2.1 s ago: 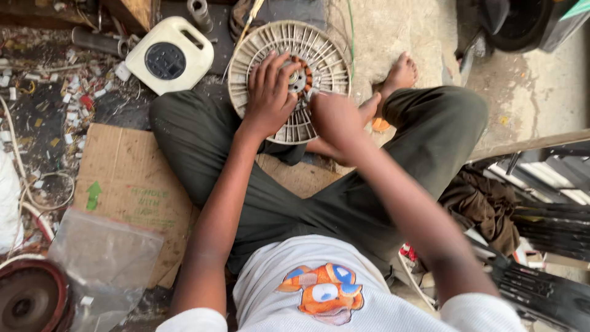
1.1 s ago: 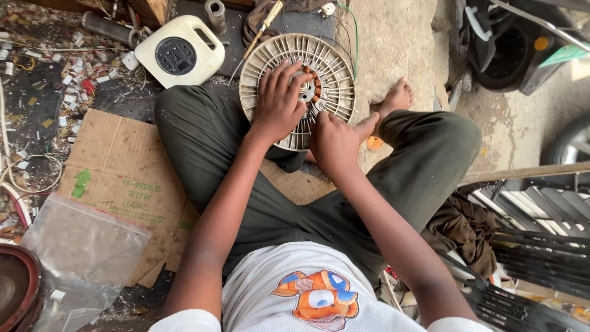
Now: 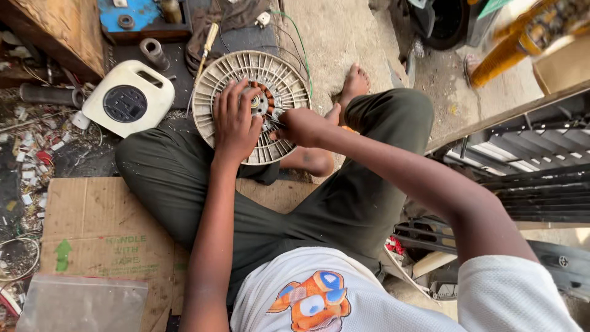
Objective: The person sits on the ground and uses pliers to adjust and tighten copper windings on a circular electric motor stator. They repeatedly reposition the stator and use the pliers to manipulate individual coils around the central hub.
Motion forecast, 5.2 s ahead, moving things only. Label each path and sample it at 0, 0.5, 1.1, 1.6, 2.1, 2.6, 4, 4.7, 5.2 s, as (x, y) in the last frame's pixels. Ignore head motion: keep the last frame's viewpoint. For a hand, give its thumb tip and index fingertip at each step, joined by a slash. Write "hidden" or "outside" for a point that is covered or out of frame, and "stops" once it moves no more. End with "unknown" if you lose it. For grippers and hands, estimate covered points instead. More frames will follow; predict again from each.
copper-wound stator on round white ribbed housing: (253, 102) (255, 100) (256, 105) (258, 104) (255, 102) (257, 103) (261, 104) stops
metal pliers with one blue handle: (279, 124) (285, 122) (278, 124) (281, 131) (276, 127) (276, 125) (299, 129) (292, 125) (288, 131)
left hand: (253, 113)/(255, 91) (257, 111)/(255, 87) (199, 100)/(214, 79) (248, 106)/(240, 83) (255, 110)/(247, 86) (259, 109)/(251, 87) (265, 118)/(261, 88) (270, 115)/(266, 90) (267, 115)/(266, 89)
right hand: (278, 136)/(289, 133) (283, 132)/(291, 129) (292, 145)/(294, 131) (281, 138)/(283, 136) (285, 140)/(288, 131) (278, 133)/(290, 130) (289, 134)/(291, 116) (298, 132)/(294, 124) (292, 129)/(289, 124)

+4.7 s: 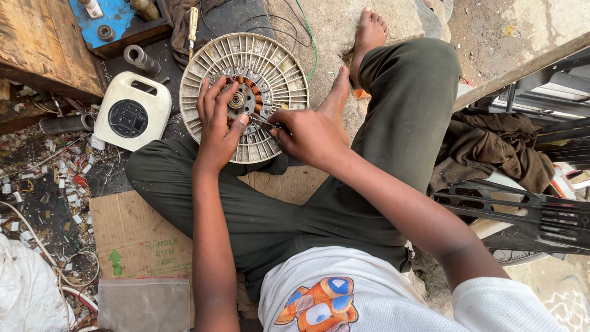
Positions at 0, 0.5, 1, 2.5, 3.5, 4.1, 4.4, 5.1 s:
metal pliers with one blue handle: (269, 124) (270, 130) (267, 128) (262, 127) (263, 126) (266, 126) (269, 129) (296, 108)
right hand: (276, 131)/(273, 122) (272, 127)/(270, 121) (274, 126)/(272, 121) (274, 137)/(270, 130) (260, 109)/(267, 104) (266, 118)/(266, 113) (261, 115)/(266, 109) (293, 103)/(293, 93)

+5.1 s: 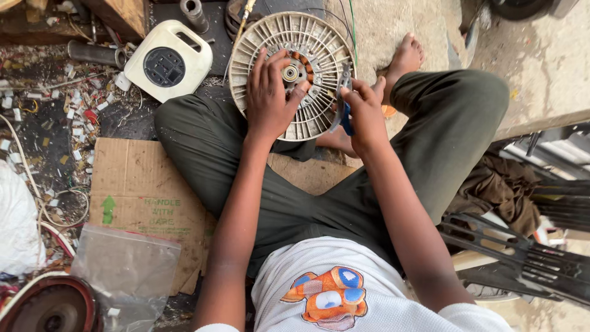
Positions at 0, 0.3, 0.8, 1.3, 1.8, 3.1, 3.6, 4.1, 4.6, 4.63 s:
copper-wound stator on round white ribbed housing: (290, 74) (291, 78) (289, 78) (292, 82) (298, 83) (300, 87) stops
metal pliers with one blue handle: (343, 96) (335, 104) (345, 98) (334, 113) (324, 102) (318, 93) (320, 93) (322, 93) (314, 92) (313, 93)
left hand: (299, 85)/(288, 67) (292, 84)/(287, 65) (291, 88)/(286, 66) (297, 96)/(289, 74) (302, 98)/(296, 75) (304, 106)/(299, 80) (300, 106)/(299, 79) (305, 109)/(304, 84) (299, 109)/(304, 83) (300, 108)/(304, 83)
right hand: (344, 90)/(344, 81) (337, 105)/(344, 85) (343, 106)/(352, 82) (335, 122)/(336, 108) (334, 112)/(329, 99) (332, 90)/(319, 92) (331, 85)/(319, 88) (336, 94)/(326, 89) (326, 96)/(320, 92) (326, 97)/(319, 93)

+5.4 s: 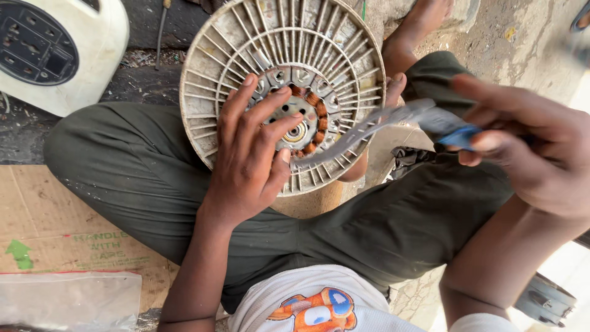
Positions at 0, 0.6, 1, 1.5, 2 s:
copper-wound stator on round white ribbed housing: (289, 123) (261, 113) (265, 74) (273, 46) (277, 40)
metal pliers with one blue handle: (419, 115) (437, 164) (503, 136) (437, 110) (385, 96)
left hand: (286, 146)/(296, 117) (272, 132)/(267, 88) (273, 100)/(275, 49) (275, 72)/(283, 23) (275, 70)/(288, 24)
right hand: (478, 142)/(468, 87) (437, 146)/(453, 129) (493, 141)/(501, 120) (482, 107)/(406, 109) (394, 116)/(404, 85)

